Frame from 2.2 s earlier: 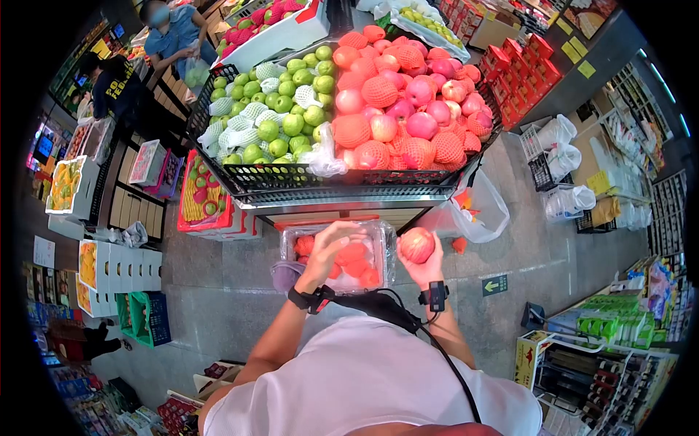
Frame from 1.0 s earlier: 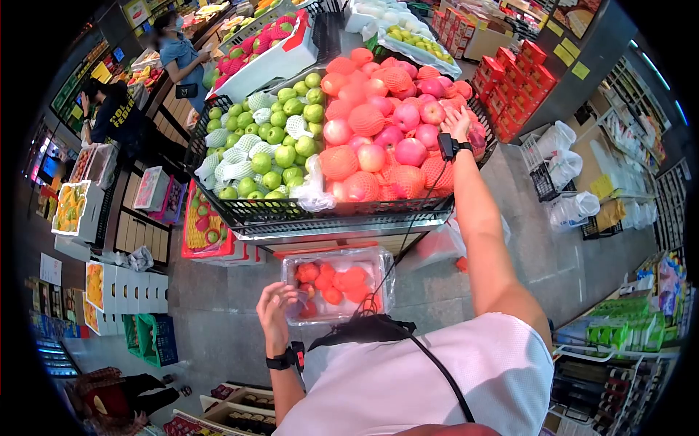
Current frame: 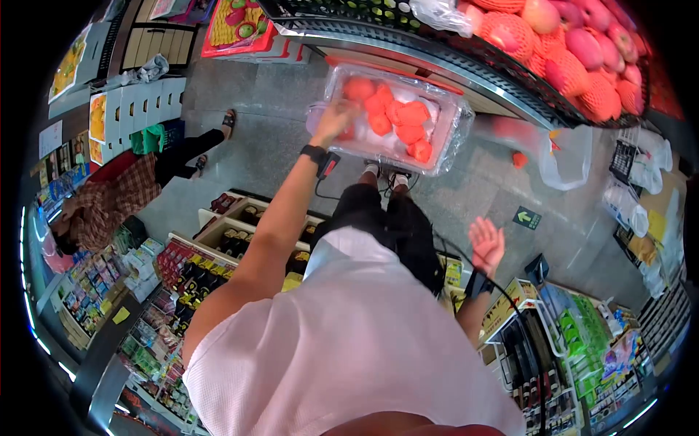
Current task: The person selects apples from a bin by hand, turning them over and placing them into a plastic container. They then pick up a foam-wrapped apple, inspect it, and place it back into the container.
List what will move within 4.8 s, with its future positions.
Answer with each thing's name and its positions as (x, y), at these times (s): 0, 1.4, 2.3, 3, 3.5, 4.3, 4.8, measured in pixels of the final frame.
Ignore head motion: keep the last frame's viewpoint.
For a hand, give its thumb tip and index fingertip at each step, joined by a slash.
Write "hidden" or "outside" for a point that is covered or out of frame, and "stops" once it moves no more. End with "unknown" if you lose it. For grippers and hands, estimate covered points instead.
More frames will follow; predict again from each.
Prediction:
apple in orange foam net: (358, 89) (370, 97) (435, 256) (447, 270) (441, 289) (457, 290) (469, 292)
left hand: (355, 105)/(353, 100) (377, 96)/(364, 87) (430, 312)/(454, 245) (442, 301)/(470, 252) (430, 327)/(465, 294) (442, 323)/(475, 292) (444, 324)/(470, 321)
right hand: (502, 226)/(486, 216) (437, 285)/(428, 284) (462, 271)/(469, 259) (457, 308)/(462, 311) (447, 318)/(462, 321) (429, 345)/(501, 284) (435, 318)/(504, 284)

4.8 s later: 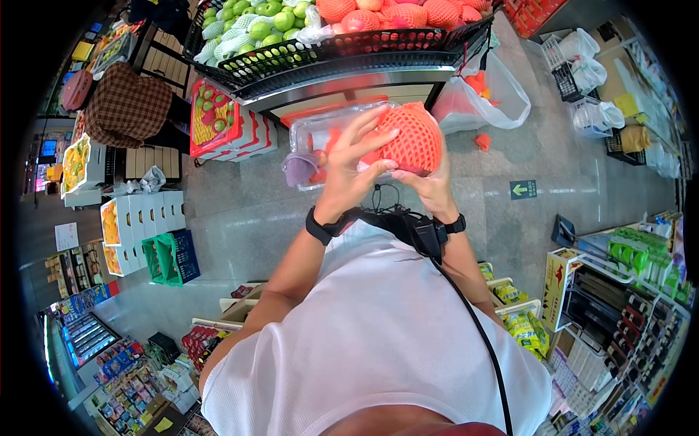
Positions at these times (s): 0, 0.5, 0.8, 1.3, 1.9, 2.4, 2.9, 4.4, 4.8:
apple in orange foam net: (407, 140) (415, 137) (416, 136) (410, 136) (412, 139) (414, 140) (384, 148) stops
left hand: (398, 165)/(400, 129) (378, 149)/(380, 143) (380, 157)/(382, 150) (380, 164)/(380, 158) (386, 166)/(387, 162) (379, 149)/(378, 135) (375, 132)/(389, 121) (376, 140)/(392, 126) (378, 145)/(384, 123)
right hand: (391, 172)/(424, 112) (397, 164)/(431, 113) (402, 160)/(434, 115) (400, 161)/(433, 118) (398, 159)/(435, 123) (401, 164)/(440, 118) (385, 182)/(406, 128) (390, 178)/(413, 154) (387, 172)/(407, 151)

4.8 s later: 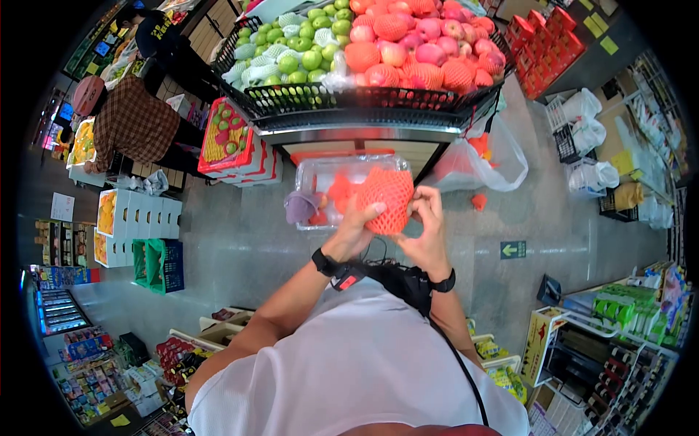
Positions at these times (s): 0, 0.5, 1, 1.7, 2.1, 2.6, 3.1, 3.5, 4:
apple in orange foam net: (386, 202) (354, 182) (369, 168) (460, 77) (496, 64) (478, 71) stops
left hand: (383, 201)/(390, 180) (340, 175)/(354, 159) (366, 159)/(363, 139) (473, 67)/(458, 53) (454, 80)/(449, 72) (408, 108)/(405, 104) (359, 157)/(355, 157) (361, 203)/(350, 185) (355, 194)/(356, 182)
right hand: (387, 226)/(408, 210) (358, 216)/(392, 166) (378, 155)/(375, 147) (475, 65)/(464, 64) (495, 52)/(501, 53) (471, 66)/(484, 57) (485, 107)/(500, 99) (455, 217)/(463, 206) (456, 263)/(464, 256)

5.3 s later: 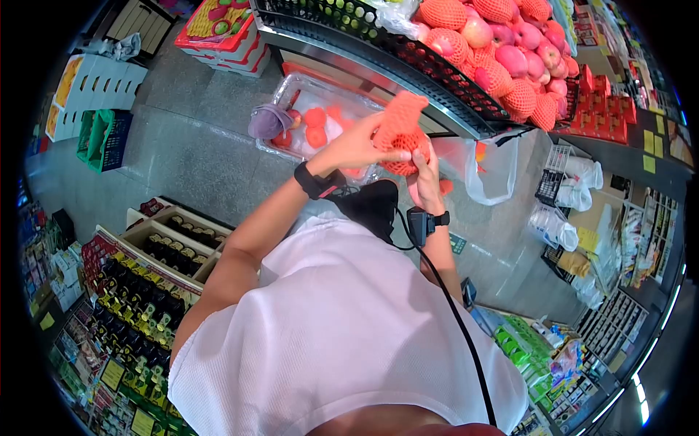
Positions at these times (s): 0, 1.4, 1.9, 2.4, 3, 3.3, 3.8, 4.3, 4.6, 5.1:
apple in orange foam net: (402, 147) (376, 132) (389, 145) (373, 129) (408, 124) (409, 126) (391, 116) (382, 125) (389, 126) (374, 97)
left hand: (404, 157)/(409, 118) (369, 158)/(382, 105) (394, 182)/(405, 110) (374, 103)/(393, 104) (416, 116)/(418, 94) (420, 115)/(425, 98) (390, 99)/(399, 87) (385, 92)/(404, 83) (388, 89)/(403, 82) (357, 76)/(379, 64)
right hand: (415, 146)/(413, 125) (396, 148)/(405, 143) (381, 156)/(412, 114) (370, 139)/(421, 103) (444, 124)/(448, 107) (444, 127)/(450, 113) (409, 116)/(430, 98) (406, 125)/(407, 107) (408, 130)/(401, 114) (399, 143)/(416, 99)

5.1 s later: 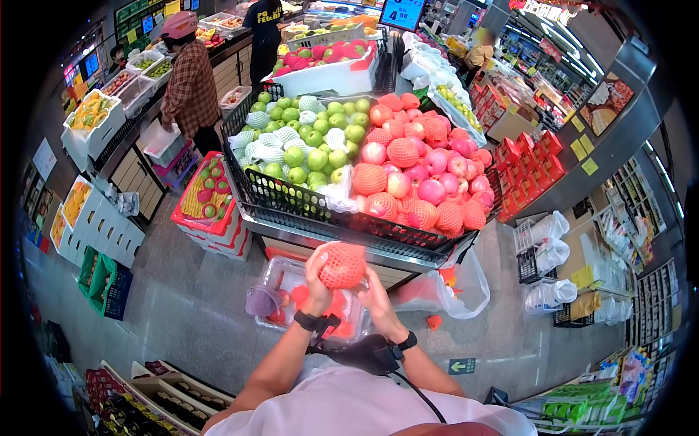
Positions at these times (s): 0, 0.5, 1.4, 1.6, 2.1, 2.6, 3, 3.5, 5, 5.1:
apple in orange foam net: (342, 265) (334, 267) (365, 280) (367, 279) (361, 280) (364, 279) (373, 281) (373, 289) (372, 275) (370, 273)
left hand: (322, 253)/(335, 241) (312, 252)/(332, 243) (352, 267)/(357, 255) (354, 267)/(361, 257) (353, 268)/(356, 258) (356, 269)/(358, 258) (368, 274)/(368, 258) (366, 269)/(380, 260) (372, 269)/(366, 253) (371, 266)/(366, 251)
right hand: (359, 290)/(363, 258) (351, 296)/(359, 261) (385, 268)/(378, 259) (392, 263)/(381, 258) (373, 274)/(373, 262) (375, 274)/(376, 263) (394, 267)/(385, 261) (400, 262)/(381, 264) (391, 263)/(383, 255) (391, 264)/(384, 252)

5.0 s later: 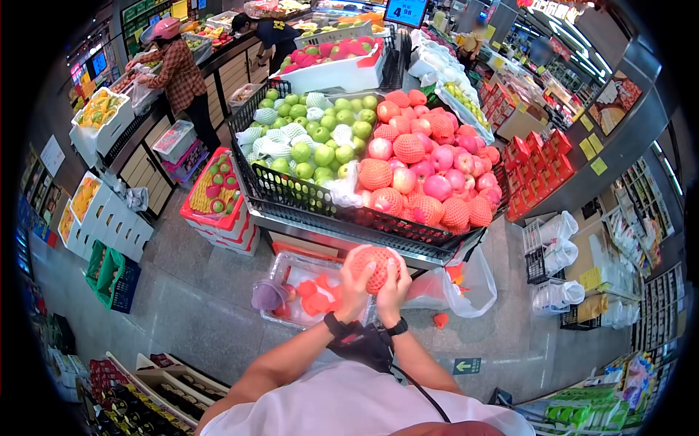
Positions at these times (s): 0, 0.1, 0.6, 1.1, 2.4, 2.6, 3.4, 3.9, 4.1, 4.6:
apple in orange foam net: (374, 269) (372, 267) (381, 266) (371, 277) (352, 257) (351, 258) (347, 261) (350, 263) (359, 271) (372, 283)
left hand: (374, 262)/(369, 247) (373, 259)/(368, 244) (376, 262)/(374, 244) (359, 246)/(379, 254) (330, 238)/(350, 236) (328, 240)/(350, 239) (327, 241)/(346, 241) (332, 244)/(348, 243) (338, 249)/(355, 250) (356, 259)/(370, 262)
right hand: (393, 257)/(386, 249) (392, 258)/(387, 246) (402, 254)/(393, 246) (391, 255)/(375, 252) (370, 270)/(375, 256) (369, 271)/(374, 257) (367, 273)/(370, 262) (371, 273)/(374, 265) (386, 266)/(384, 261) (402, 269)/(385, 263)

